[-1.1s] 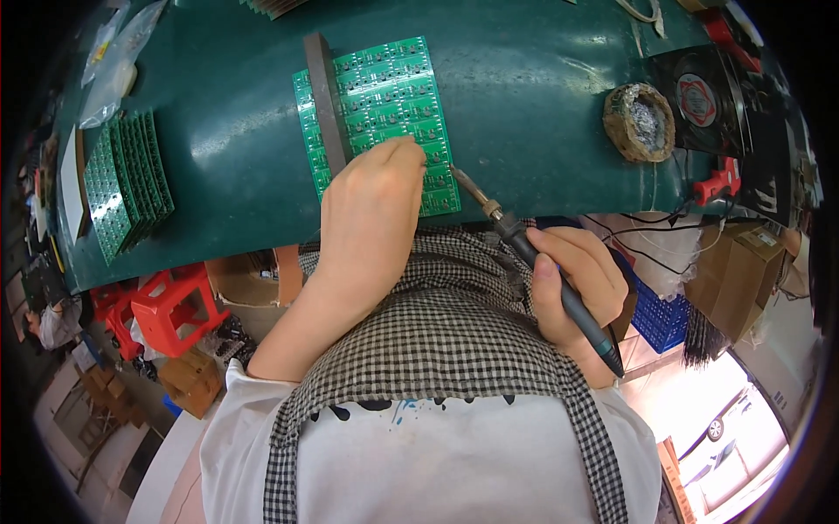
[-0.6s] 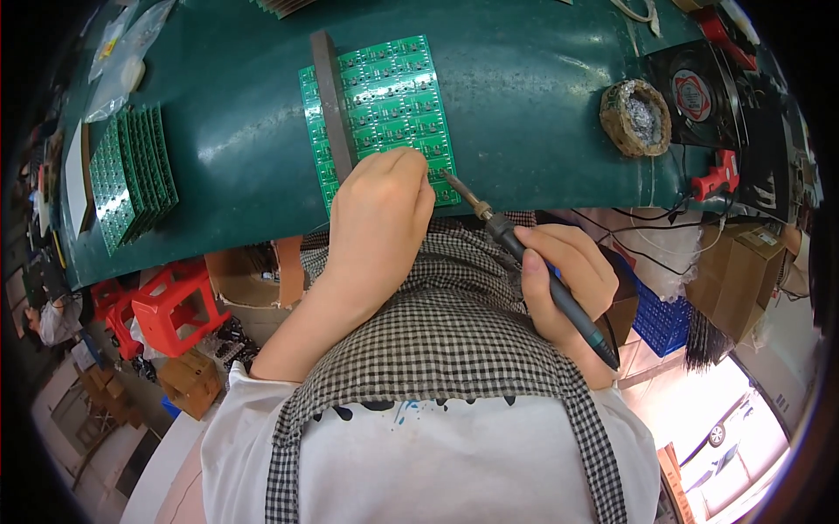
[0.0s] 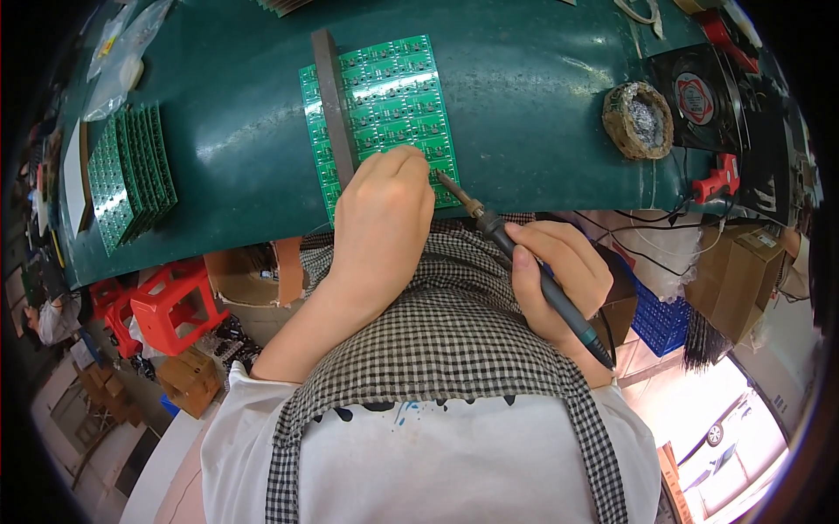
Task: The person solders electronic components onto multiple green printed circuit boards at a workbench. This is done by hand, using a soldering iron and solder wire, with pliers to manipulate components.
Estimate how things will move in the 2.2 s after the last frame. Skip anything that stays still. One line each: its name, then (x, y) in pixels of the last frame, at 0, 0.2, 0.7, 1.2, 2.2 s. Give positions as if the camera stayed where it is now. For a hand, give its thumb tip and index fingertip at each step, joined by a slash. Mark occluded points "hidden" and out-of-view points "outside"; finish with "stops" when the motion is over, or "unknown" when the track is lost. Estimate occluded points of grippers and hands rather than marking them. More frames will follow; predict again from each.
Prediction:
soldering iron with dark grey handle: (522, 258) (517, 257) (597, 253) (628, 244) (531, 263)
thin solder wire: hidden hidden (429, 180) (423, 211) hidden
left hand: (421, 180)/(420, 172) (422, 179)/(421, 171) (422, 184)/(421, 177) (409, 219)/(406, 209) (425, 191)/(423, 188)
right hand: (513, 246)/(517, 227) (514, 249)/(512, 226) (595, 255)/(603, 230) (618, 257)/(637, 235) (527, 258)/(532, 238)

